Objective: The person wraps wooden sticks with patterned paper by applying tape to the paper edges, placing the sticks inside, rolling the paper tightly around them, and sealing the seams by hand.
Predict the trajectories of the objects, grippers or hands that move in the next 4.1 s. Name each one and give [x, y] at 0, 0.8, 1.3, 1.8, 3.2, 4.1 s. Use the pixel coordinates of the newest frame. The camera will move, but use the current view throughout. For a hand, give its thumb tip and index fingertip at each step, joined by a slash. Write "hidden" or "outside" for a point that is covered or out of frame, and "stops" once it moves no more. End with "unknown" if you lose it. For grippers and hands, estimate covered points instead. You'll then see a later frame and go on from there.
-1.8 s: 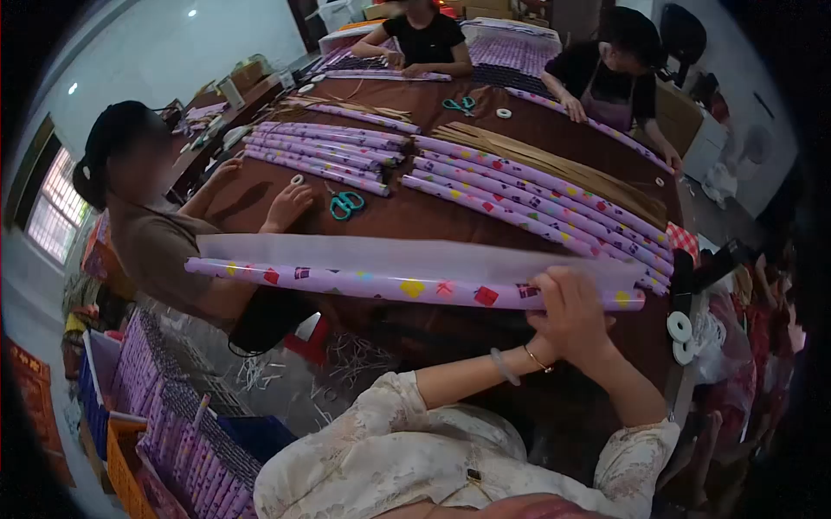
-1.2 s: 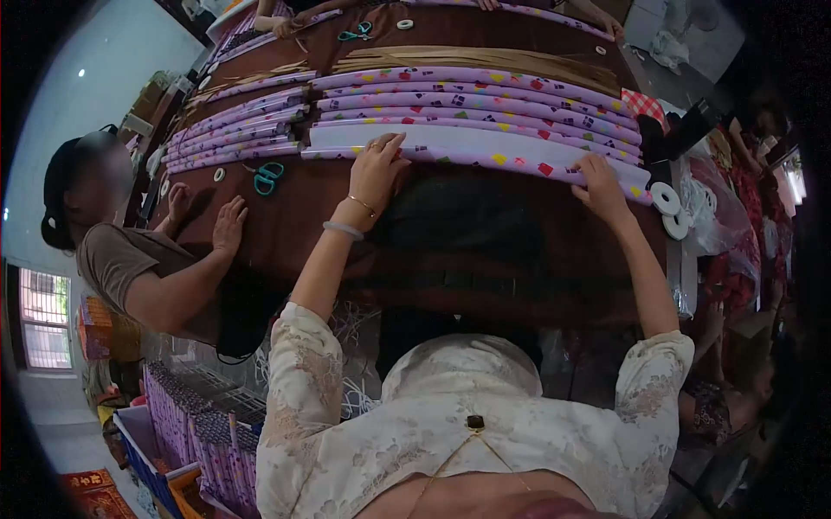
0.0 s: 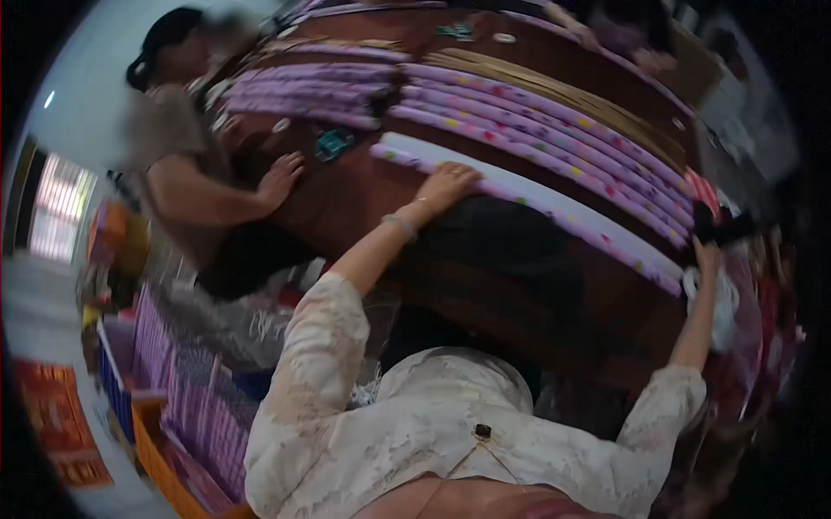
purple patterned wrapping paper roll: [539, 200] [533, 194] [528, 197] [525, 177] [530, 188] [528, 184]
left hand: [471, 188]/[477, 175] [477, 191]/[482, 178] [475, 190]/[484, 169] [282, 268]/[283, 266] [346, 220]/[358, 209] [285, 261]/[292, 262]
right hand: [693, 232]/[704, 238] [677, 248]/[680, 251] [685, 229]/[689, 220] [635, 258]/[639, 238] [621, 260]/[628, 240] [620, 256]/[631, 237]

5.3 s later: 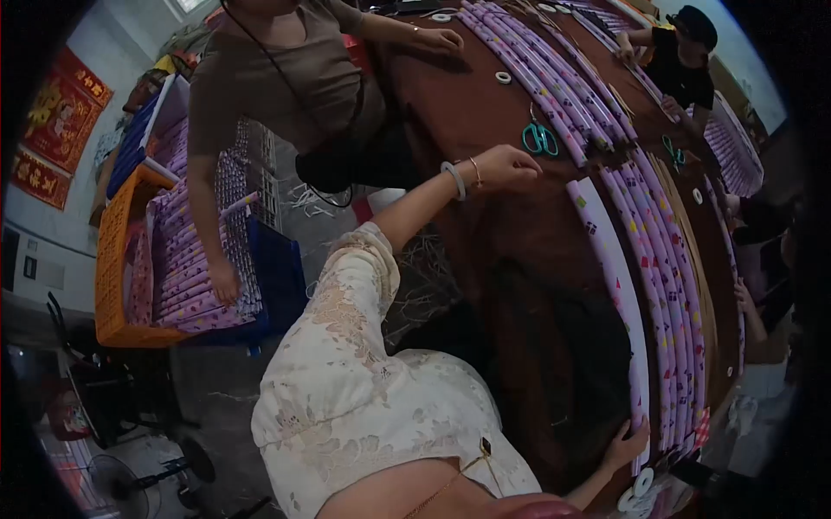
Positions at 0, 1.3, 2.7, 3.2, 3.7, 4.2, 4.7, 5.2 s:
purple patterned wrapping paper roll: [630, 318] [653, 365] [638, 362] [638, 358] [637, 356] [638, 351] [641, 342] [643, 339]
white tape roll: [643, 483] [643, 483] [643, 483] [643, 483] [645, 478] [659, 476] [638, 451] [644, 439]
left hand: [534, 174]/[537, 173] [601, 273]/[614, 269] [601, 281]/[615, 270] [601, 281]/[614, 269] [602, 281]/[615, 268] [604, 285]/[616, 273] [604, 288]/[618, 275] [612, 286]/[629, 274]
right hand: [631, 422]/[646, 417] [638, 436]/[655, 431] [665, 449]/[675, 463] [668, 458]/[674, 469] [633, 478]/[643, 481] [658, 489]/[662, 476] [640, 469]/[643, 440] [638, 451]/[639, 434]

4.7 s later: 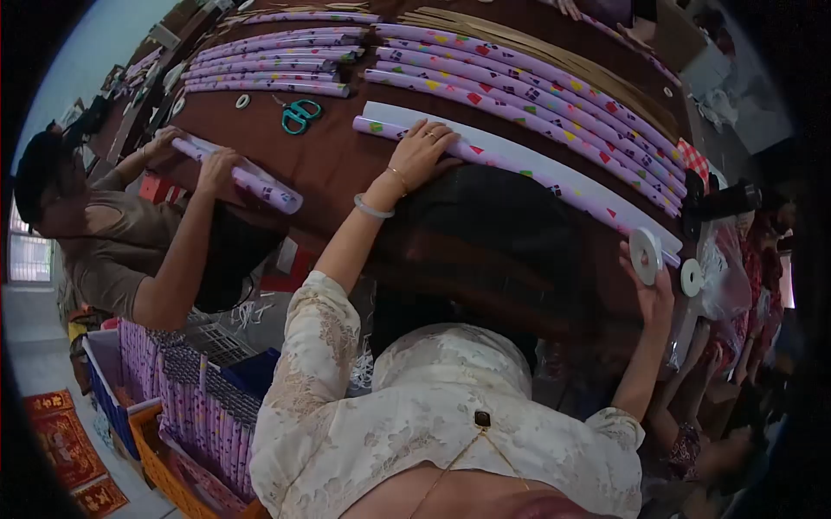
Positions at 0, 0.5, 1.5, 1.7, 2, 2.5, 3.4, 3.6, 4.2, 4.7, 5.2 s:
purple patterned wrapping paper roll: [532, 169] [525, 168] [523, 169] [523, 169] [523, 169] [523, 169] [485, 102] [484, 103] [487, 103] [488, 104] [524, 136]
white tape roll: [644, 256] [633, 246] [584, 228] [554, 218] [532, 192] [501, 134] [500, 139] [493, 133] [494, 131] [491, 128] [549, 145]
left hand: [458, 160]/[457, 137] [457, 153]/[459, 129] [539, 235]/[538, 228] [504, 199]/[497, 193] [418, 137]/[408, 132] [371, 100]/[365, 100] [366, 107]/[360, 108] stops
right hand: [662, 271]/[641, 238] [637, 265]/[626, 243] [573, 252]/[591, 236] [568, 238]/[571, 234] [544, 177]/[539, 196] [494, 111]/[501, 137] [477, 131]/[500, 151] [488, 117]/[504, 150] [487, 121]/[504, 149] [487, 119]/[507, 147] [554, 130]/[565, 162]

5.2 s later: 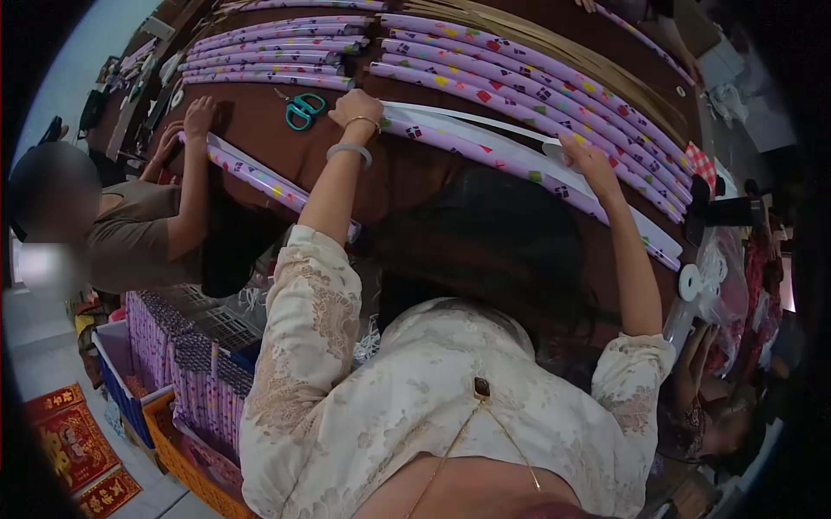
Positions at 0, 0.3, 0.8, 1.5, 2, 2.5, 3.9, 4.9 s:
purple patterned wrapping paper roll: [535, 169] [534, 177] [548, 138] [527, 120] [524, 122] [526, 129] [523, 151] [525, 117]
white tape roll: [558, 152] [610, 192] [622, 212] [627, 205] [623, 202] [621, 199] [615, 196] [610, 194]
right hand: [564, 137]/[573, 167] [616, 174]/[620, 201] [623, 194]/[620, 206] [620, 193]/[624, 205] [615, 191]/[630, 201] [612, 189]/[630, 201] [605, 190]/[622, 198] [604, 187]/[621, 196]

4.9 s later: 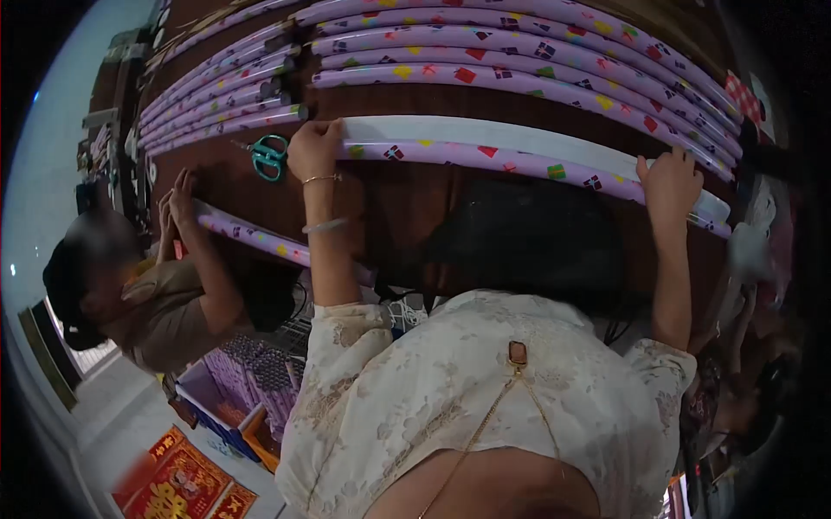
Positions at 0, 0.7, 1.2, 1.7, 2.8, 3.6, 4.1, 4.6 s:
purple patterned wrapping paper roll: [526, 158] [543, 162] [542, 158] [539, 157] [545, 160] [551, 159] stops
left hand: [337, 121]/[327, 128] [419, 109]/[404, 110] [428, 124]/[417, 118] [361, 125]/[350, 124] [469, 129]/[460, 121] [473, 131]/[460, 126] [513, 131]/[492, 122] [522, 135]/[505, 126]

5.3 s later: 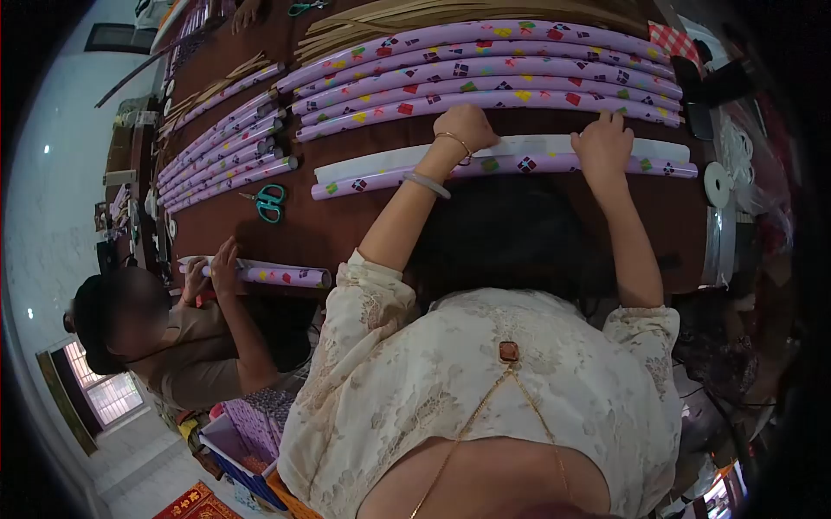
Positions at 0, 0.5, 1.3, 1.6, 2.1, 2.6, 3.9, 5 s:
purple patterned wrapping paper roll: [500, 160] [503, 159] [508, 158] [513, 157] [516, 160] [523, 157] [530, 159] [531, 160]
left hand: [496, 140]/[481, 138] [514, 141]/[501, 139] [540, 142]/[525, 131] [542, 138]/[527, 136] [525, 143]/[515, 140] [513, 142]/[536, 133] [521, 148]/[546, 138] [520, 149]/[545, 138]
right hand: [578, 135]/[597, 134] [584, 134]/[596, 134] [576, 138]/[597, 135] [579, 138]/[611, 134] [675, 141]/[687, 153] [690, 154]/[690, 163] [675, 144]/[693, 151] [678, 146]/[697, 148]

